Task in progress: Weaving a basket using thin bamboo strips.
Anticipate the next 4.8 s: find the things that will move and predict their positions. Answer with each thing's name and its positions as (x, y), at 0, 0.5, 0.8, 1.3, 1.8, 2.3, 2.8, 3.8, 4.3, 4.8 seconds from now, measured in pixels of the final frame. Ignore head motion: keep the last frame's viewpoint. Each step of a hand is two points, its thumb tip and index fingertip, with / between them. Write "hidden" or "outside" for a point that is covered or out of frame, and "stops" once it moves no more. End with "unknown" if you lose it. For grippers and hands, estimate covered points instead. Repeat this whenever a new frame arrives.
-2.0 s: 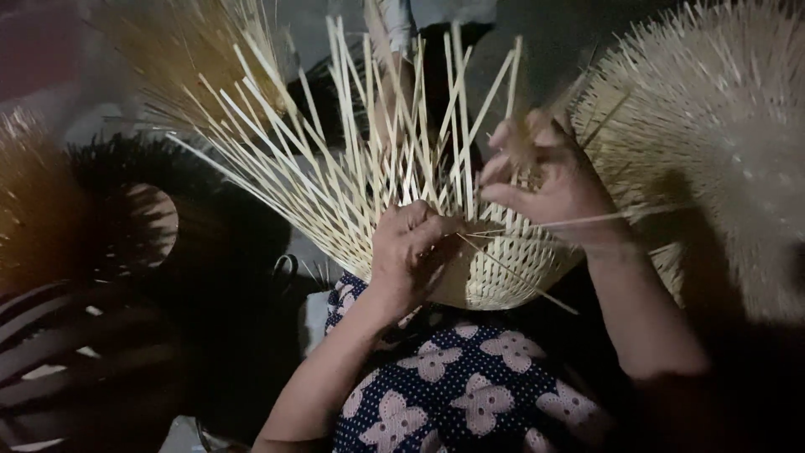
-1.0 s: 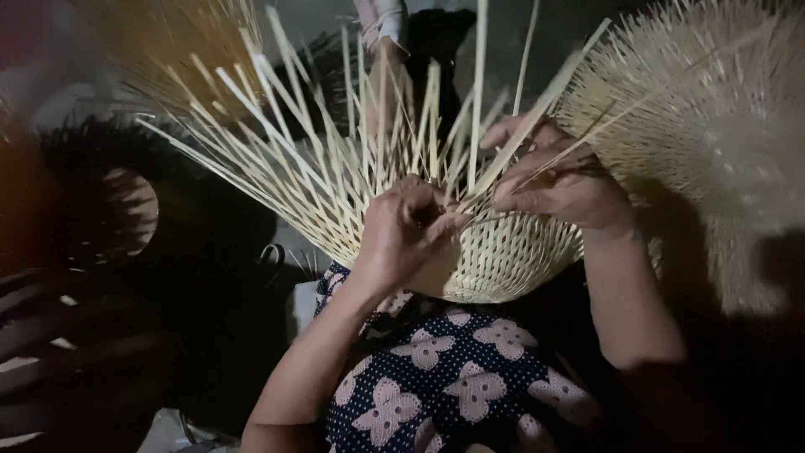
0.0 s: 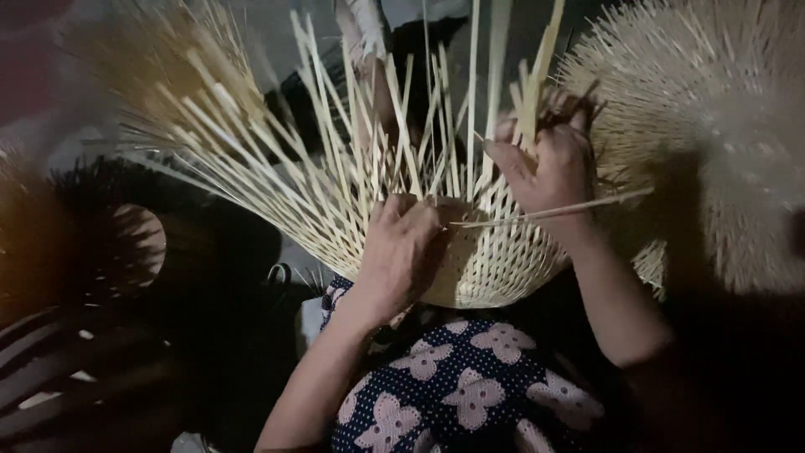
partly woven bamboo basket: (450, 219) (446, 218) (430, 220) (423, 220) (430, 221) (426, 232) (444, 230) (452, 228) stops
left hand: (422, 244)/(441, 217) (455, 240)/(447, 224) (393, 223)/(379, 187) (397, 204)/(398, 173) (402, 203)/(392, 134) (398, 230)/(391, 221) (428, 222)/(422, 203) (458, 235)/(451, 222) (469, 235)/(461, 226) (452, 229)/(429, 237)
right hand: (492, 142)/(504, 136) (478, 161)/(483, 128) (481, 155)/(492, 139) (480, 143)/(492, 141) (481, 149)/(486, 144) (582, 111)/(590, 97) (485, 154)/(489, 152) (488, 155)/(495, 149) (482, 195)/(475, 140) (495, 211)/(494, 186)

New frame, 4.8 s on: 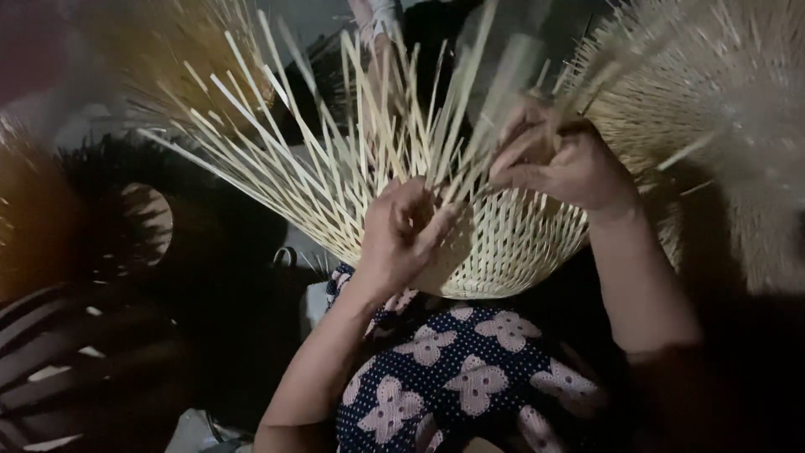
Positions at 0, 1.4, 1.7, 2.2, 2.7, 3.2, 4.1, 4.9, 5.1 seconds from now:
left hand: (456, 209)/(432, 217) (464, 202)/(444, 200) (459, 216)/(458, 201) (465, 221)/(456, 210) (472, 214)/(460, 204) (463, 201)/(454, 196) (415, 191)/(404, 152) (450, 204)/(443, 197) (452, 217)/(445, 208)
right hand: (501, 193)/(501, 166) (487, 173)/(509, 160) (476, 137)/(499, 109) (486, 160)/(493, 123) (466, 174)/(470, 162) (473, 159)/(491, 147) (535, 121)/(529, 123) (538, 137)/(540, 144) (529, 144)/(536, 139)

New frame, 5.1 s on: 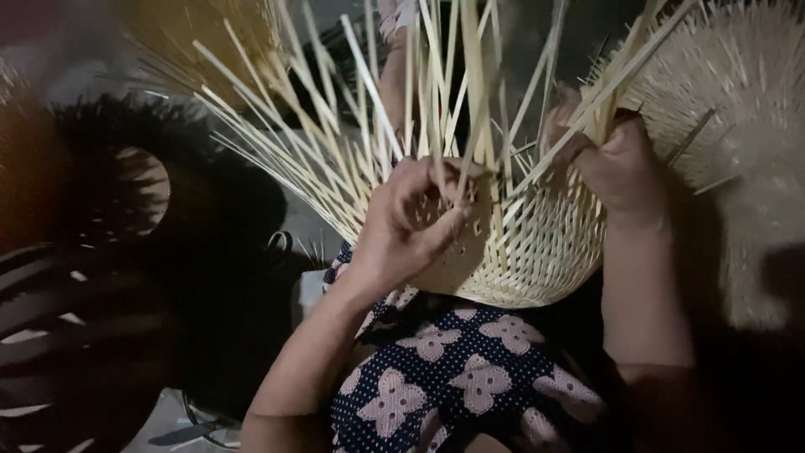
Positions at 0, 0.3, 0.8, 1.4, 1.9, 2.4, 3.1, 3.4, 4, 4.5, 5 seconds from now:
partly woven bamboo basket: (481, 219) (473, 217) (469, 218) (465, 216) (468, 218) (477, 213) (451, 235) (464, 228) (473, 228) (465, 224) (472, 228)
left hand: (472, 210)/(467, 200) (449, 193)/(443, 160) (463, 193)/(457, 184) (458, 197)/(450, 186) (484, 207)/(466, 180) (476, 217)/(485, 203) (451, 252)/(455, 226) (459, 212)/(460, 200) (470, 230)/(479, 210) (468, 228)/(488, 196) (457, 213)/(451, 200)
right hand: (555, 145)/(562, 140) (547, 138)/(544, 129) (540, 137)/(530, 124) (528, 138)/(531, 134) (519, 140)/(521, 110) (518, 132)/(521, 112) (456, 192)/(467, 164) (507, 201)/(504, 174) (491, 166)/(502, 126) (471, 190)/(477, 161) (518, 197)/(528, 110)

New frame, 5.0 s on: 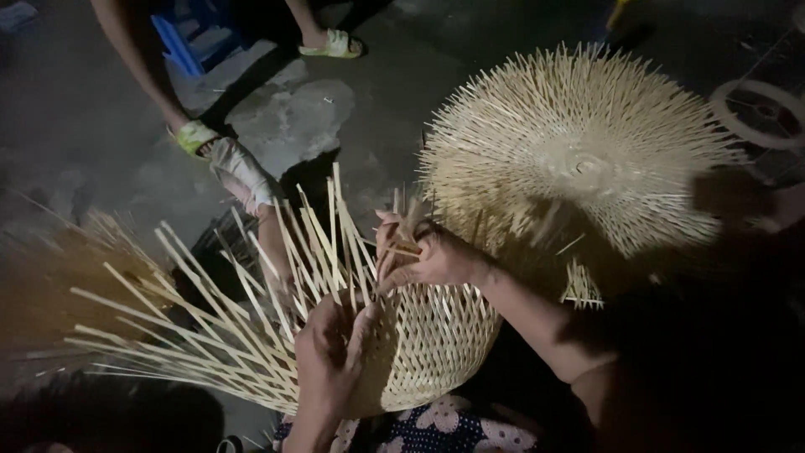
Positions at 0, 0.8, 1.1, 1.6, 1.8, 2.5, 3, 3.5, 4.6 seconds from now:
partly woven bamboo basket: (375, 330) (373, 333) (351, 327) (343, 362) (336, 341) (347, 331) (348, 333) (354, 328) (364, 320)
left hand: (364, 321)/(353, 314) (352, 343)/(354, 326) (350, 321)/(343, 304) (349, 363)/(304, 315) (285, 305)/(293, 288) (323, 318)/(304, 285) (352, 315)/(297, 268) (362, 327)/(353, 311) (375, 318)/(381, 304)
right hand: (390, 291)/(365, 229) (374, 273)/(384, 251) (380, 248)/(374, 229) (361, 268)/(351, 218) (380, 242)/(368, 223) (366, 243)/(373, 234) (363, 246)/(368, 240) (362, 244)/(354, 224) (363, 283)/(371, 259)

